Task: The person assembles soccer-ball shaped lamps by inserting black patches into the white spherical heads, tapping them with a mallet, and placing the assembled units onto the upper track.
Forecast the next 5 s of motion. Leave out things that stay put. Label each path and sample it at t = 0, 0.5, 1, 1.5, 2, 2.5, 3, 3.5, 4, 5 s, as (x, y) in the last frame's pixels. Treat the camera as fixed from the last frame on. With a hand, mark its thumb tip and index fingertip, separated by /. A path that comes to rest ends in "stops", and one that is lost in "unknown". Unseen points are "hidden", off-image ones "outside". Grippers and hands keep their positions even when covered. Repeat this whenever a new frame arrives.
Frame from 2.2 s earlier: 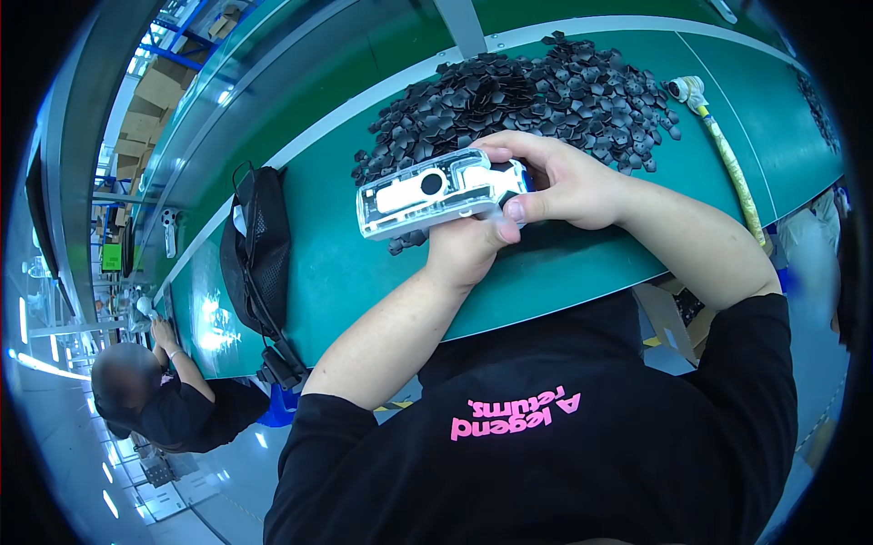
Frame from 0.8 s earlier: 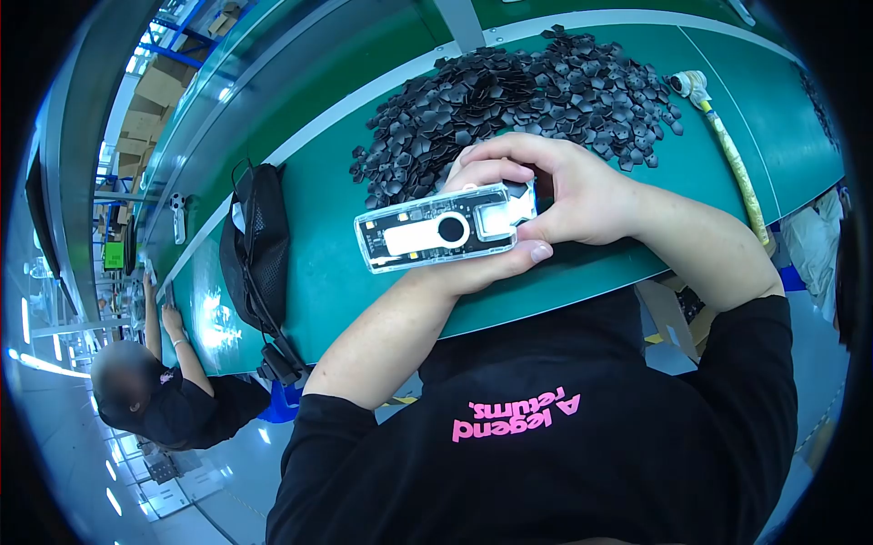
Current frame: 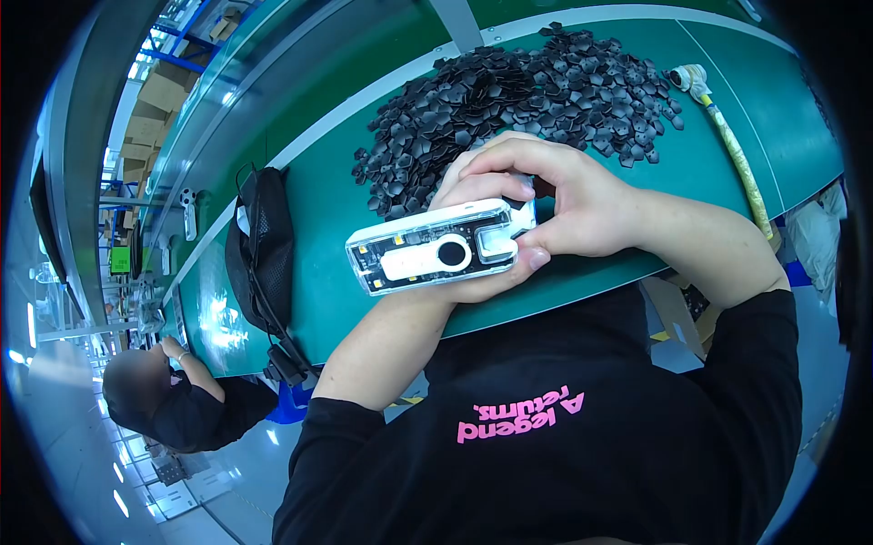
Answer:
white soccer-ball lamp with clear handle: (443, 245) (446, 185) (442, 169) (426, 148) (430, 155) (521, 162) (570, 210) (563, 215) (559, 209) (469, 153)
taped mallet with yellow handle: (727, 136) (727, 136) (723, 122) (638, 180) (560, 209) (733, 117) (745, 157) (745, 157) (745, 157) (722, 141)
black pentagon patch: (544, 208) (519, 197) (508, 186) (489, 165) hidden hidden hidden hidden hidden hidden
black pentagon patch: hidden hidden hidden hidden hidden hidden (651, 155) (665, 159) (550, 248) (469, 153)
left hand: (543, 256)/(528, 194) (533, 228)/(512, 158) (535, 215)/(503, 145) (519, 184)/(483, 147) (522, 200)/(491, 161) (547, 238)/(526, 173) (562, 261)/(562, 199) (566, 263)/(566, 200) (560, 259)/(565, 198) (502, 190)/(471, 128)
right hand: (519, 252)/(469, 175) (523, 211)/(479, 137) (697, 95)/(720, 102) (623, 184)/(640, 182) (546, 216)/(571, 214) (717, 98)/(728, 106) (658, 167)/(659, 147) (662, 168)/(670, 162) (560, 249)/(563, 238) (726, 156)/(722, 156)

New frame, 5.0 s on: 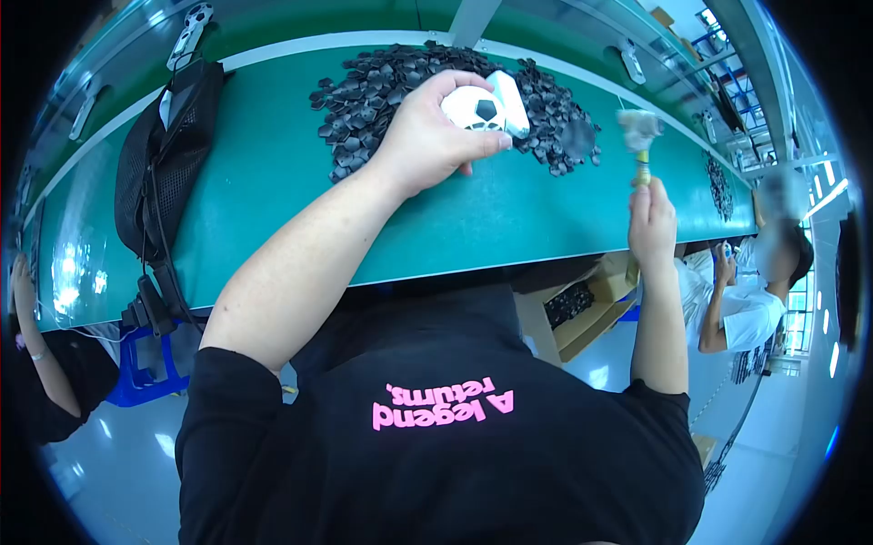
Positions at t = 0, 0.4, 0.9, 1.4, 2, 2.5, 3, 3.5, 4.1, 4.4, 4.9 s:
white soccer-ball lamp with clear handle: (486, 109) (486, 115) (489, 140) (519, 199) (540, 212) (539, 204) (526, 156) (523, 145) (510, 113) (368, 3) hidden
taped mallet with yellow handle: (642, 174) (562, 186) (632, 180) (632, 172) (632, 172) (632, 172) (652, 182) (619, 198) (628, 156) (633, 163) (630, 177)
black pentagon patch: (486, 109) (501, 120) (522, 136) (529, 189) (534, 241) (536, 233) (515, 173) (526, 173) hidden hidden hidden
black pentagon patch: hidden hidden hidden (561, 165) (575, 198) (568, 220) (546, 163) (555, 162) (532, 130) outside hidden
left hand: (507, 144)/(490, 94) (512, 167)/(497, 110) (520, 174)/(510, 103) (530, 252)/(540, 199) (557, 249)/(563, 208) (560, 242)/(561, 196) (555, 190)/(544, 134) (544, 178)/(550, 122) (542, 156)/(529, 99) outside outside
right hand: (641, 185)/(635, 186) (580, 210)/(577, 202) (628, 184)/(638, 187) (562, 172)/(568, 160) (582, 210)/(577, 192) (573, 230)/(572, 201) (645, 170)/(647, 180) (618, 194)/(618, 185) (621, 156)/(624, 155) (634, 158)/(642, 163) (551, 152)/(553, 123)

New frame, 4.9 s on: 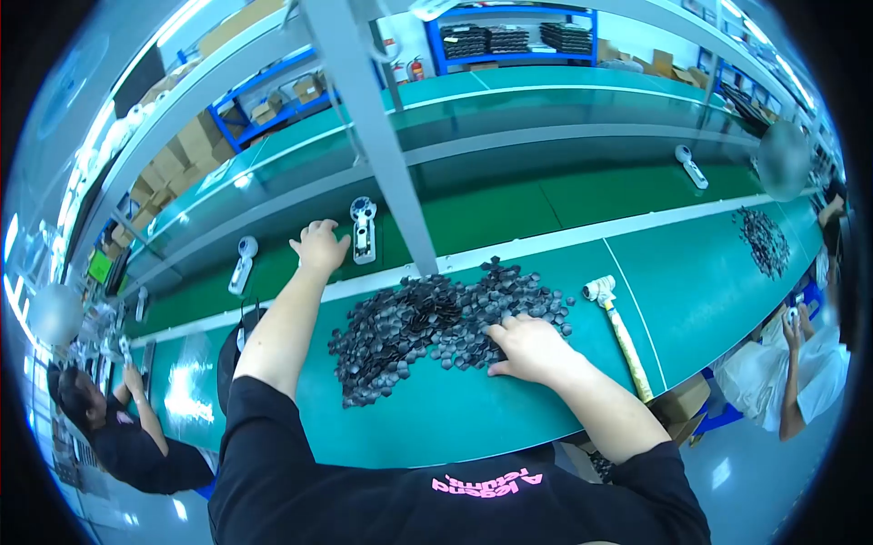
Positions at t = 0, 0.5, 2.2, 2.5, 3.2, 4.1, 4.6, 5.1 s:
white soccer-ball lamp with clear handle: (243, 266) (243, 266) (243, 266) (243, 266) (243, 266) (243, 266) (344, 223) (284, 262)
left hand: (347, 236)/(331, 227) (374, 237)/(364, 230) (228, 393)/(248, 387) (232, 387)/(253, 383) (236, 381)/(257, 377) (346, 262)/(325, 244) (340, 253)/(317, 247) (264, 251)/(270, 239)
right hand: (493, 365)/(495, 336) (500, 343)/(500, 334) (510, 309)/(509, 303) (518, 308)/(517, 303) (514, 308)/(513, 304) (518, 307)/(517, 301) (507, 310)/(505, 304) (532, 295)/(531, 283)

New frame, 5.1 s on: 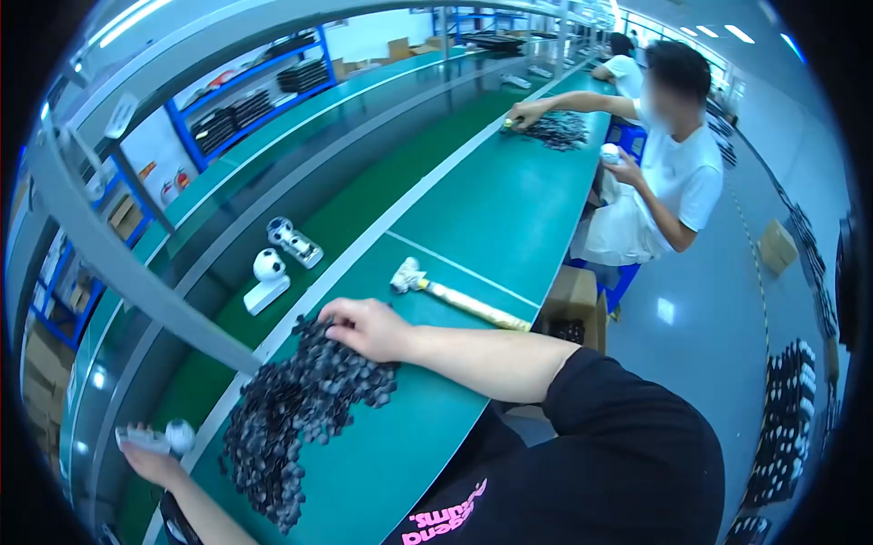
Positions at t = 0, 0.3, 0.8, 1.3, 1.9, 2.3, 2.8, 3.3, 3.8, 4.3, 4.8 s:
white soccer-ball lamp with clear handle: (158, 439) (167, 448) (187, 469) (315, 476) (373, 459) (320, 472) (322, 435) (337, 460) (311, 429) (309, 421) (318, 408)
taped mallet with yellow handle: (454, 297) (454, 297) (454, 297) (454, 297) (454, 297) (454, 297) (419, 450) (417, 323) (399, 366) stops
black pentagon patch: hidden hidden hidden hidden hidden hidden hidden hidden (366, 409) (347, 465) (334, 469)
left hand: (127, 439)/(126, 424) (169, 447)/(160, 446) (194, 479)/(189, 460) (345, 475)/(312, 451) (343, 472)/(321, 447) (320, 464)/(298, 438) (331, 466)/(306, 440) (339, 475)/(320, 451) (321, 463)/(312, 441) (341, 475)/(313, 447) (325, 474)/(315, 447)
right hand: (331, 333)/(325, 323) (327, 353)/(321, 345) (312, 402)/(309, 394) (327, 468)/(325, 462) (329, 466)/(320, 461) (414, 295)/(427, 272) (390, 458)/(390, 448) (431, 335)/(442, 327) (373, 412)/(365, 401) (349, 460)/(347, 459) (351, 432)/(346, 416)

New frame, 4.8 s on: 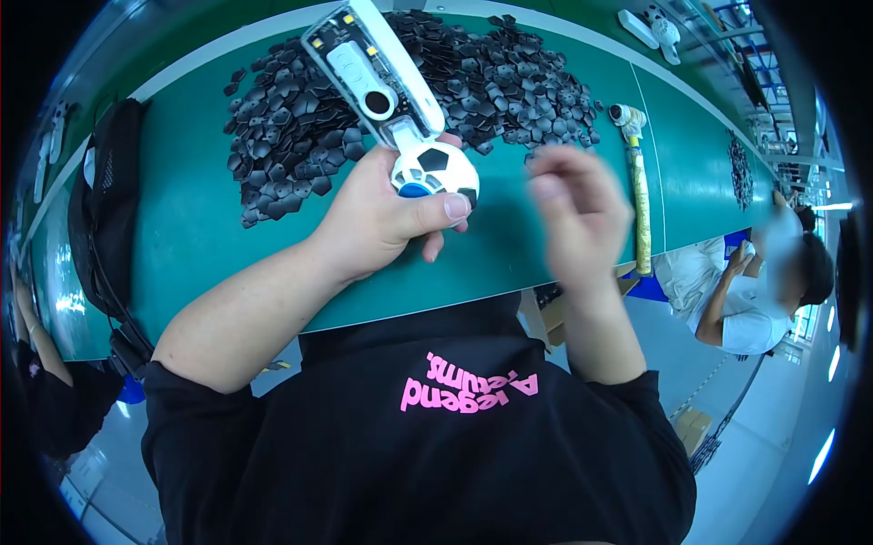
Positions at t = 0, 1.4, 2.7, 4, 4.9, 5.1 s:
white soccer-ball lamp with clear handle: (391, 106) (399, 136) (484, 167) (482, 184) (410, 96) (412, 97)
taped mallet with yellow handle: (638, 183) (638, 183) (638, 183) (638, 183) (578, 277) (558, 349)
black pentagon patch: (468, 198) (464, 232) hidden hidden hidden hidden
black pentagon patch: hidden (557, 166) (461, 240) (464, 248) (421, 173) (427, 181)
left hand: (472, 197)/(450, 144) (461, 191)/(462, 142) (476, 273)/(456, 148) (475, 273)/(460, 165) (454, 206)/(406, 99) (450, 215)/(403, 100)
right hand: (537, 177)/(547, 155) (570, 174)/(584, 154) (465, 235)/(490, 224) (462, 255)/(485, 253) (583, 253)/(586, 249) (545, 309)/(558, 306)

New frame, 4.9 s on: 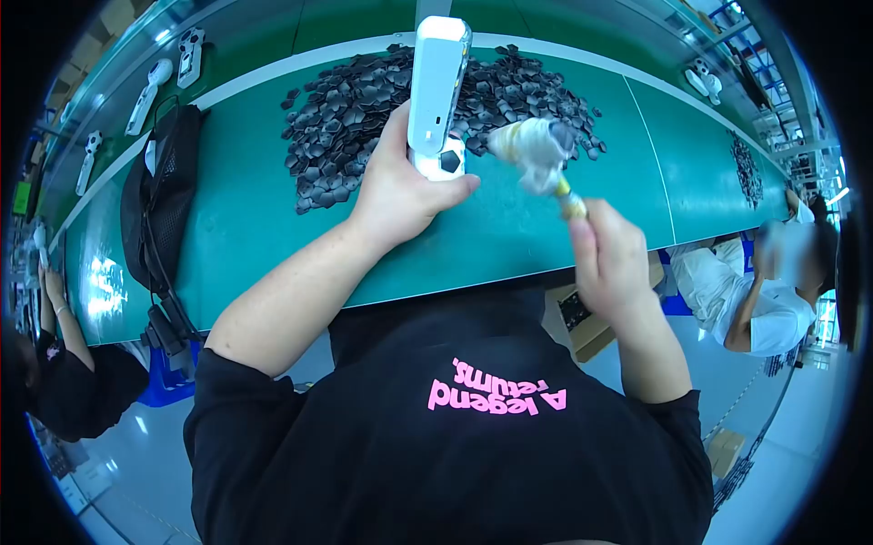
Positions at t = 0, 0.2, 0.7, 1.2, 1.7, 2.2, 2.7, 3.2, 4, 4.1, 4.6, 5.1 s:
white soccer-ball lamp with clear handle: (438, 104) (439, 103) (506, 163) (501, 183) (480, 190) (489, 184) (479, 170) (482, 171) (461, 166) (475, 189) (471, 201) (471, 200)
taped mallet with yellow handle: (569, 202) (554, 229) (656, 161) (637, 147) (637, 147) (637, 147) (616, 169) (608, 164) (636, 175) stops
black pentagon patch: (449, 161) (453, 166) (484, 185) hidden hidden hidden hidden hidden hidden hidden hidden hidden
black pentagon patch: hidden hidden hidden (603, 141) (495, 212) (472, 192) (460, 165) (463, 171) (428, 171) (446, 187) stops
black pentagon patch: hidden hidden hidden hidden hidden hidden hidden hidden (558, 162) (558, 161) (533, 171) (494, 187)
left hand: (475, 184)/(435, 108) (472, 191)/(433, 108) (477, 214)/(472, 151) (486, 202)/(481, 154) (480, 227)/(488, 165) (485, 217)/(480, 162) (478, 194)/(463, 145) (476, 196)/(457, 139) (484, 170)/(456, 101) (492, 190)/(469, 121) (492, 200)/(476, 140) (495, 199)/(483, 139)
right hand: (582, 212)/(586, 213) (554, 252)/(566, 254) (648, 171)/(656, 176) (607, 148)/(610, 141) (520, 197)/(520, 192) (555, 150)/(567, 127) (615, 183)/(623, 189) (593, 192)/(604, 203) (556, 168)/(562, 158) (554, 165)/(561, 159) (563, 162)/(566, 156) (515, 182)/(508, 172)

